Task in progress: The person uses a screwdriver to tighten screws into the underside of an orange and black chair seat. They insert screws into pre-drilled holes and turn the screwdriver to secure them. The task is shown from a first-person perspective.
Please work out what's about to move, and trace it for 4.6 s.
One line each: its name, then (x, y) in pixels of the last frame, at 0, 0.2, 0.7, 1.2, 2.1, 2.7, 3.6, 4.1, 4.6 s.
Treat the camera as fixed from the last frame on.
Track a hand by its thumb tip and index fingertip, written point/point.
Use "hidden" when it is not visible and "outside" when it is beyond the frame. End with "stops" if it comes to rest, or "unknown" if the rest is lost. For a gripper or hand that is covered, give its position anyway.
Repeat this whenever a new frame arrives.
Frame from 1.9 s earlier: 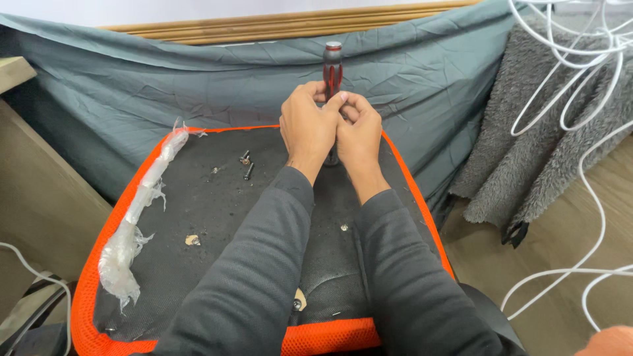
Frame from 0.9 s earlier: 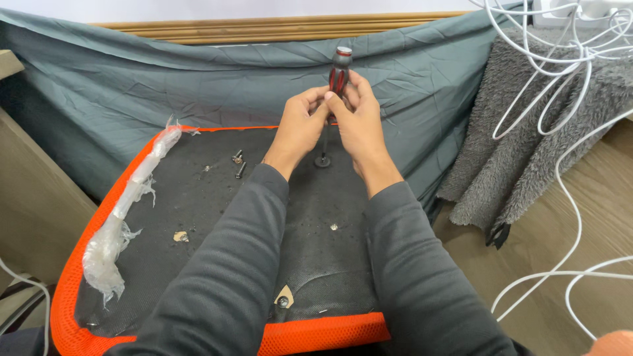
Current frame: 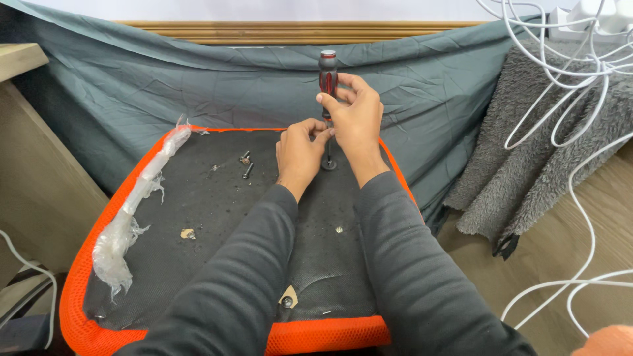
left hand: (334, 130)/(326, 132) (331, 129)/(327, 132) (327, 130)/(325, 129) (325, 126)/(323, 126) (324, 135)/(326, 140) (326, 149)/(319, 143) (325, 144)/(322, 140) (332, 123)/(321, 108) (324, 113)/(322, 105)
right hand: (321, 96)/(332, 79) (321, 94)/(334, 78) (320, 95)/(335, 81) (320, 92)/(339, 78) (322, 104)/(341, 89) (322, 109)/(354, 64) (323, 96)/(343, 53) (327, 95)/(347, 52) (328, 102)/(338, 94)

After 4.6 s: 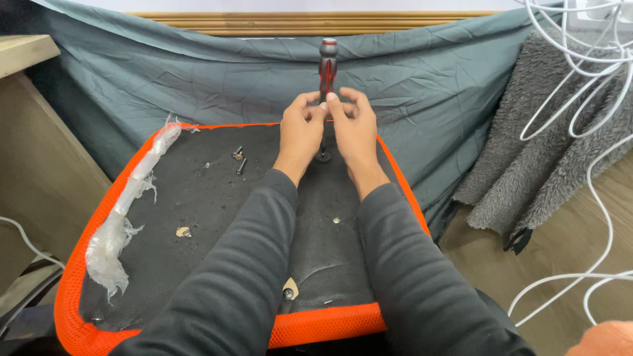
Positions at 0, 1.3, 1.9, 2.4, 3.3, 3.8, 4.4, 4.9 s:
red and black screwdriver: (326, 89) (312, 96) (312, 96) (321, 94) (326, 94) (318, 94) (316, 94) (328, 95)
left hand: (325, 106)/(323, 97) (321, 126)/(317, 125) (321, 130)/(318, 127) (322, 131)/(323, 127) (322, 129)/(325, 127) (321, 129)/(323, 126) (321, 131)/(319, 127) (325, 131)/(328, 129)
right hand: (328, 94)/(339, 85) (320, 138)/(325, 139) (321, 142)/(328, 135) (321, 141)/(328, 137) (321, 140)/(333, 134) (320, 140)/(332, 129) (319, 142)/(334, 125) (325, 124)/(334, 112)

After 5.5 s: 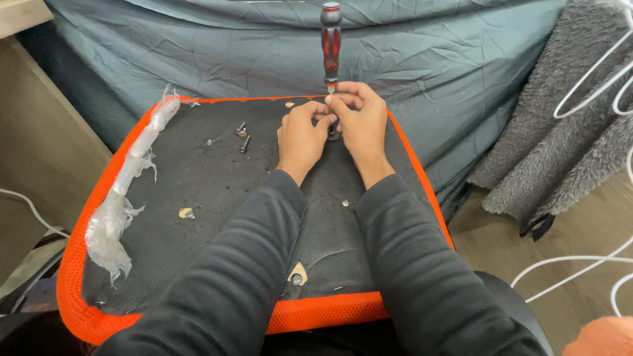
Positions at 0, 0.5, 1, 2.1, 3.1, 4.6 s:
red and black screwdriver: (331, 67) (333, 68) (328, 69) (351, 69) (342, 68) (338, 70)
left hand: (333, 115)/(330, 112) (332, 118)/(330, 118) (330, 124)/(330, 122) (331, 126)/(331, 121) (332, 128)/(329, 127) (330, 132)/(328, 128)

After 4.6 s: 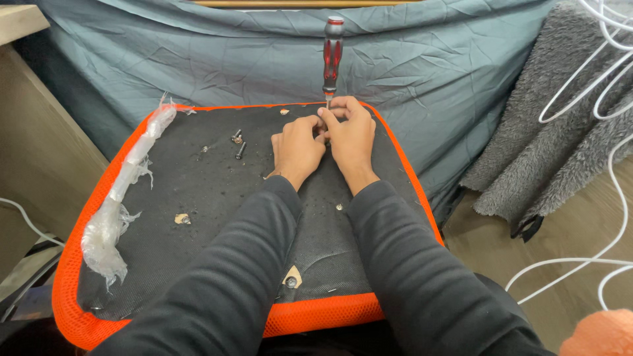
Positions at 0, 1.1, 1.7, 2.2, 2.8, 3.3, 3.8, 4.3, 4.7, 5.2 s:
right hand: (321, 109)/(329, 106) (324, 107)/(331, 105) (322, 108)/(330, 102) (321, 109)/(326, 105) (323, 111)/(328, 107) (322, 110)/(327, 106) (320, 110)/(328, 108) (322, 109)/(329, 107) (321, 110)/(327, 108) (318, 108)/(332, 93)

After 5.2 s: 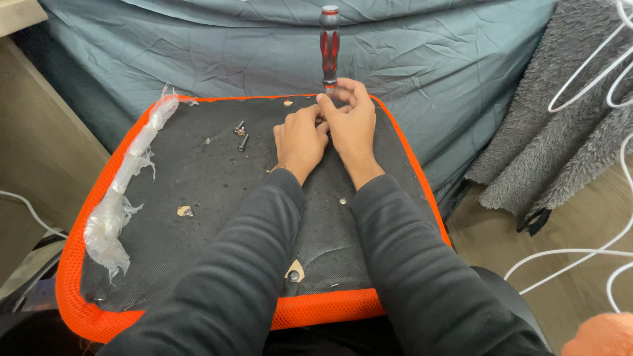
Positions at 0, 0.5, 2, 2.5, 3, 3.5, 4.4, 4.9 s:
red and black screwdriver: (329, 71) (332, 70) (320, 70) (331, 69) (352, 67) (349, 68) (341, 68) (339, 69)
left hand: (329, 122)/(326, 118) (330, 122)/(329, 121) (329, 117)/(328, 116) (315, 129)/(320, 104) (316, 146)/(314, 133) (299, 142)/(277, 125) (294, 142)/(279, 126) (280, 143)/(282, 127)
right hand: (321, 99)/(336, 83) (329, 76)/(333, 64) (322, 84)/(337, 49) (322, 80)/(341, 57) (342, 78)/(355, 58) (337, 79)/(354, 62) (330, 77)/(341, 57) (326, 78)/(338, 62)

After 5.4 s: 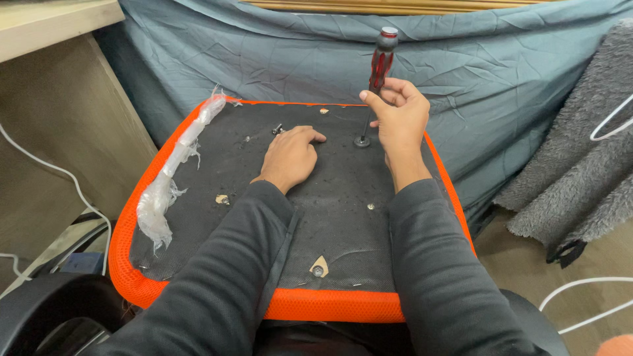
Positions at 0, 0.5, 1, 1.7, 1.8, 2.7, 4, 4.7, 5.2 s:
red and black screwdriver: (376, 83) (374, 85) (374, 86) (369, 84) (375, 83) (380, 81) (379, 83) (385, 82) (393, 84)
left hand: (307, 147)/(321, 139) (309, 147)/(320, 140) (311, 149)/(320, 140) (312, 148)/(319, 140) (312, 148)/(319, 141) (313, 149)/(319, 141) (312, 149)/(318, 141) (313, 148)/(319, 141) (272, 139)/(288, 117)

